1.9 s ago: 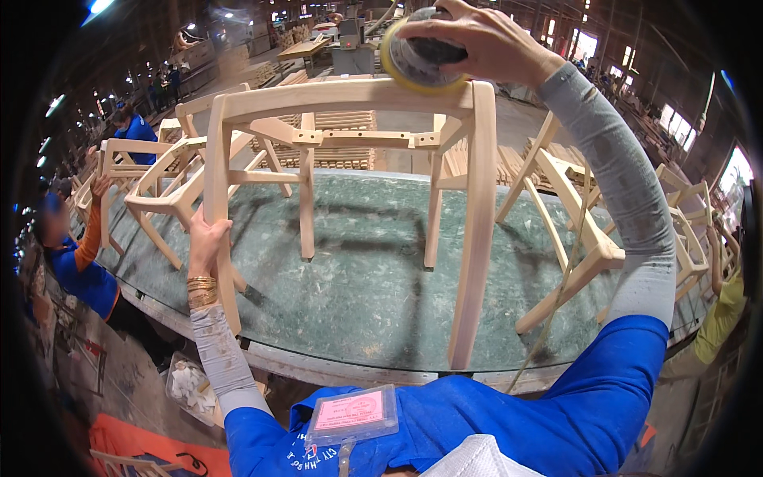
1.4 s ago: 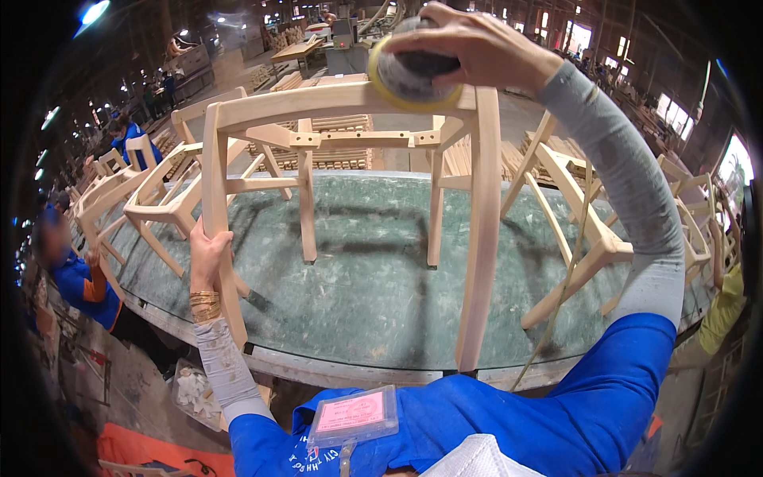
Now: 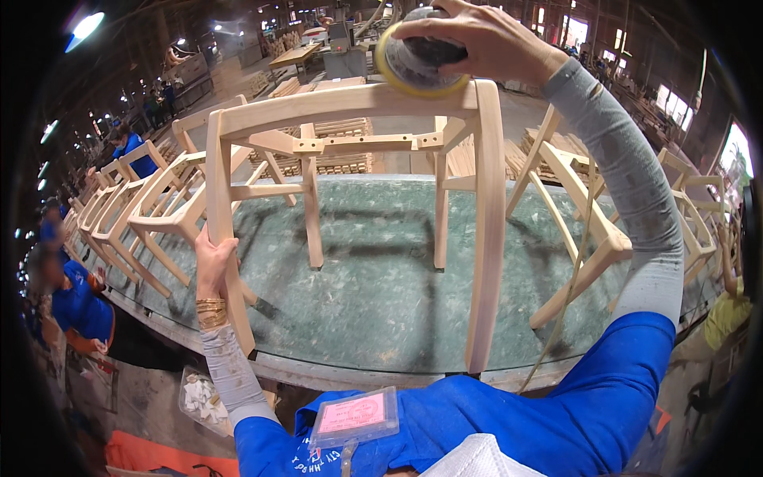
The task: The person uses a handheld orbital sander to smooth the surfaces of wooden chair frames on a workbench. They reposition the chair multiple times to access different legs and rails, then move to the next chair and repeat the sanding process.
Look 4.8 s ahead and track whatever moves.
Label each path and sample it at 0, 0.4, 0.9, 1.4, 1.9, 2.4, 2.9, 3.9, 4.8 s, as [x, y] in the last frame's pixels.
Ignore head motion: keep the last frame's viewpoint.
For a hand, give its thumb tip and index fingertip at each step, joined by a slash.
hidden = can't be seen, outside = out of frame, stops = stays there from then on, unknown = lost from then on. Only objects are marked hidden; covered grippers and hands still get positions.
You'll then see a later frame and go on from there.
yellow and black orbital sander: [423, 54] [431, 64] [356, 94] [589, 108] [540, 341] [459, 352] [459, 341] stops
light wooden chair frame: [356, 140] [358, 141] [356, 143] [337, 152] [330, 157] [359, 156] [366, 152] [272, 200] [267, 206]
left hand: [232, 239]/[227, 223] [232, 241]/[226, 226] [234, 240]/[228, 221] [249, 235]/[239, 215] [224, 209]/[249, 217] [222, 213]/[245, 216] [213, 224]/[239, 222] [261, 300]/[262, 258] [269, 326]/[282, 289]
right hand: [447, 74]/[397, 36] [449, 81]/[396, 47] [381, 95]/[321, 74] [590, 110]/[607, 69] [541, 343]/[575, 320] [457, 355]/[484, 335] [506, 302]/[503, 297] [285, 199]/[299, 182] [385, 243]/[400, 229]

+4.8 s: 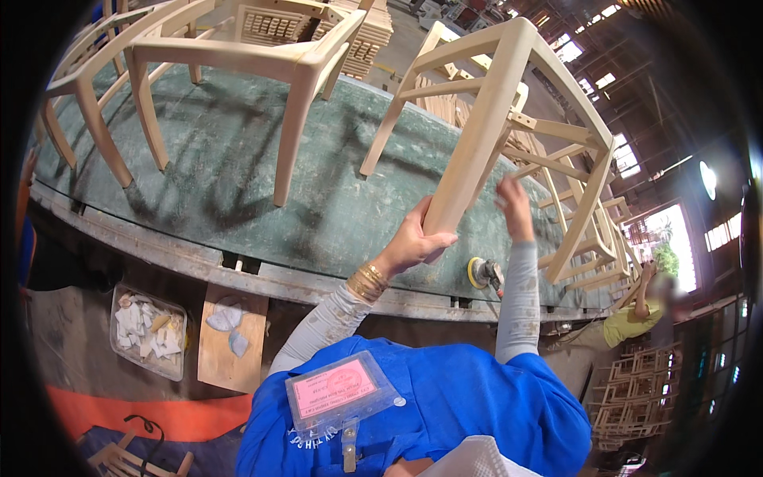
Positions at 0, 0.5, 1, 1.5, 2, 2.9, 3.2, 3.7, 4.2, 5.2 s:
yellow and black orbital sander: [484, 273] [481, 277] [482, 275] [542, 202] [465, 83] [431, 97] [419, 114] [478, 93] [527, 111] [460, 130]
light wooden chair frame: [515, 131] [529, 133] [525, 123] [501, 111] [476, 113] [487, 97] [490, 95] [489, 97] [499, 95] [496, 97]
left hand: [460, 244]/[454, 203] [449, 245]/[438, 206] [447, 245]/[435, 209] [466, 241]/[458, 201] [472, 241]/[467, 200] [476, 236]/[469, 200] [477, 238]/[471, 205] [477, 238]/[473, 206] [480, 235]/[476, 199] [489, 229]/[487, 205]
right hand: [510, 188]/[509, 179] [481, 286]/[501, 267] [479, 281]/[493, 259] [543, 227]/[572, 198] [529, 114]/[514, 62] [501, 131]/[458, 90] [486, 137]/[441, 102] [520, 130]/[519, 80] [544, 142]/[562, 100] [471, 126]/[451, 101]

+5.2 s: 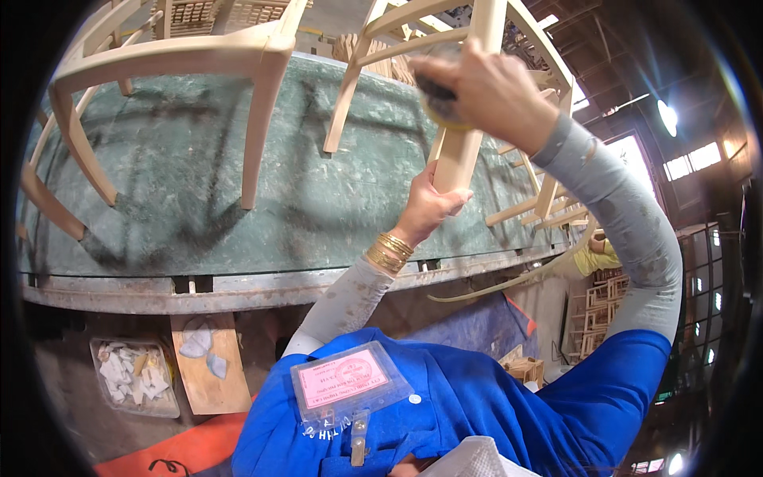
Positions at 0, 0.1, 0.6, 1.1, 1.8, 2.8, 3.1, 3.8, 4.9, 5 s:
yellow and black orbital sander: [444, 87] [431, 82] [572, 94] [532, 30] [556, 72] [415, 234] [473, 248] [554, 223] [494, 283] [477, 293]
light wooden chair frame: [465, 48] [468, 43] [473, 57] [471, 63] [481, 65] [509, 94] [505, 90] [501, 87] [494, 86] [494, 83]
left hand: [471, 193]/[463, 166] [470, 191]/[462, 164] [472, 202]/[454, 156] [471, 214]/[459, 174] [460, 227]/[449, 186] [427, 216]/[412, 172] [427, 217]/[412, 172] [426, 239]/[410, 193] [413, 215]/[402, 192] [414, 216]/[405, 193]
right hand: [445, 82]/[419, 55] [442, 78]/[410, 53] [572, 114]/[604, 80] [538, 41]/[557, 11] [558, 88]/[595, 78] [413, 238]/[421, 218] [475, 252]/[489, 242] [546, 233]/[566, 219] [496, 287]/[509, 272] [481, 295]/[491, 280]

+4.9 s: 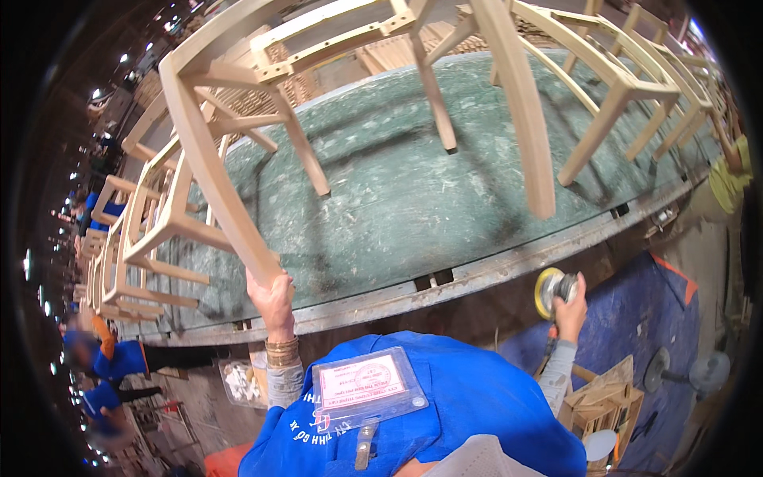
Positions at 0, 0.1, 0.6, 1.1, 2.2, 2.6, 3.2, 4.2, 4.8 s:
yellow and black orbital sander: [556, 292] [537, 306] [543, 278] [576, 190] [446, 40] [444, 38] [457, 38] [513, 186] [500, 177]
light wooden chair frame: [340, 54] [335, 52] [327, 61] [329, 55] [341, 50] [339, 48] [337, 46] [322, 59] [308, 89]
left hand: [282, 273]/[266, 257] [283, 273]/[268, 258] [311, 297]/[304, 296] [301, 309]/[290, 301] [275, 309]/[262, 303] [275, 309]/[261, 305] [279, 316]/[264, 309] [294, 307]/[281, 303] [302, 297]/[299, 297]
right hand: [559, 298]/[580, 270] [542, 309]/[562, 283] [548, 287]/[571, 263] [570, 198]/[596, 177] [468, 59]/[443, 43] [466, 54]/[440, 40] [476, 54]/[450, 38] [518, 190]/[525, 160] [535, 154]/[550, 131]

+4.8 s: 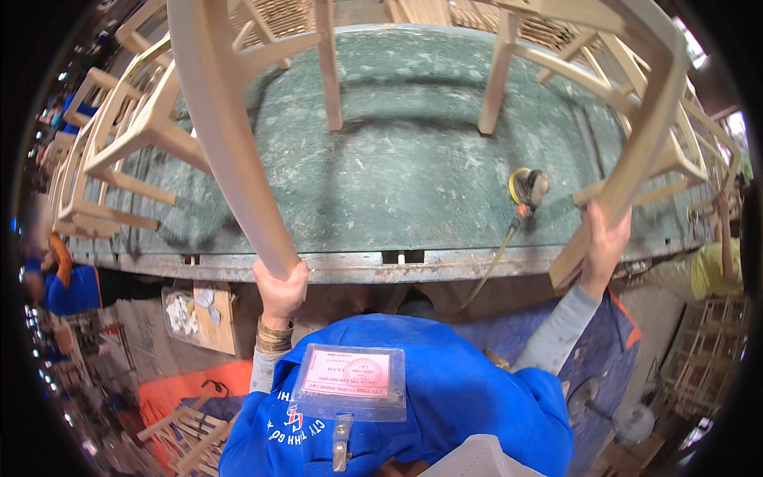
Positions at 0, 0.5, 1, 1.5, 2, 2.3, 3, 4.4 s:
yellow and black orbital sander: [528, 187] [528, 187] [522, 181] [539, 203] [375, 269] [319, 214] [324, 188] [321, 183]
light wooden chair frame: [417, 24] outside [438, 36] [438, 36] [438, 36] [438, 36] [438, 36] [444, 31]
light wooden chair frame: [143, 119] [143, 119] [143, 119] [143, 119] [143, 119] [143, 119] [123, 129] [159, 63]
left hand: [300, 259]/[297, 258] [301, 226]/[292, 220] [322, 204]/[309, 188] [232, 351]/[330, 295] [84, 368]/[67, 332] [201, 153]/[180, 133] [199, 204]/[194, 195] [96, 228]/[118, 209]
right hand: [593, 200]/[610, 184] [558, 174]/[583, 161] [508, 187]/[533, 167] [540, 202]/[554, 182] [379, 274]/[387, 241] [329, 219]/[333, 184] [337, 198]/[336, 164] [327, 0]/outside

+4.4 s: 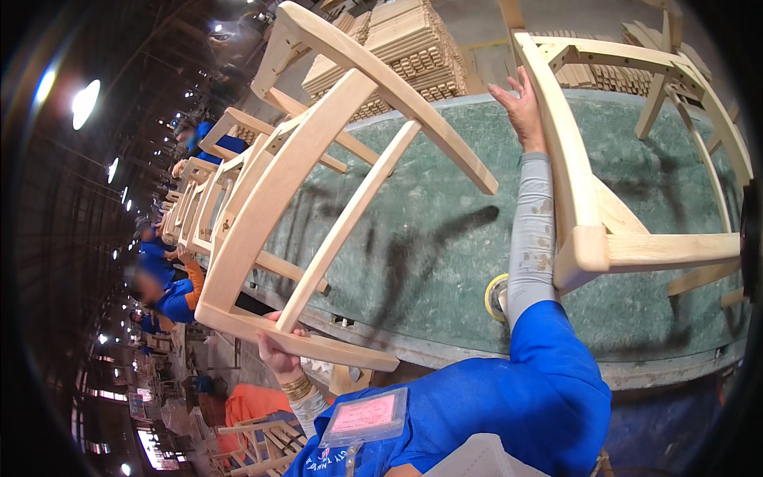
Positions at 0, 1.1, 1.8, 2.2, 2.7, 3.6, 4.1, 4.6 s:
yellow and black orbital sander: [498, 297] [498, 297] [498, 297] [504, 299] [503, 299] [491, 313] [499, 318] [499, 318]
light wooden chair frame: [632, 149] [692, 147] stops
light wooden chair frame: [310, 167] [291, 187] [300, 143] [314, 128] [312, 129] [297, 141] [290, 146] [276, 176]
left hand: [250, 332]/[276, 312] [229, 327]/[259, 307] [204, 241]/[238, 238] [198, 240]/[233, 235] [194, 245]/[231, 238] [205, 230]/[249, 220] [212, 221]/[255, 207] [227, 221]/[264, 212]
right hand: [492, 88]/[521, 70] [486, 129]/[478, 137] [553, 219]/[548, 215] [494, 298]/[515, 269] [505, 299]/[514, 269] [493, 308]/[513, 283] [362, 324]/[352, 314] [331, 329]/[343, 312]

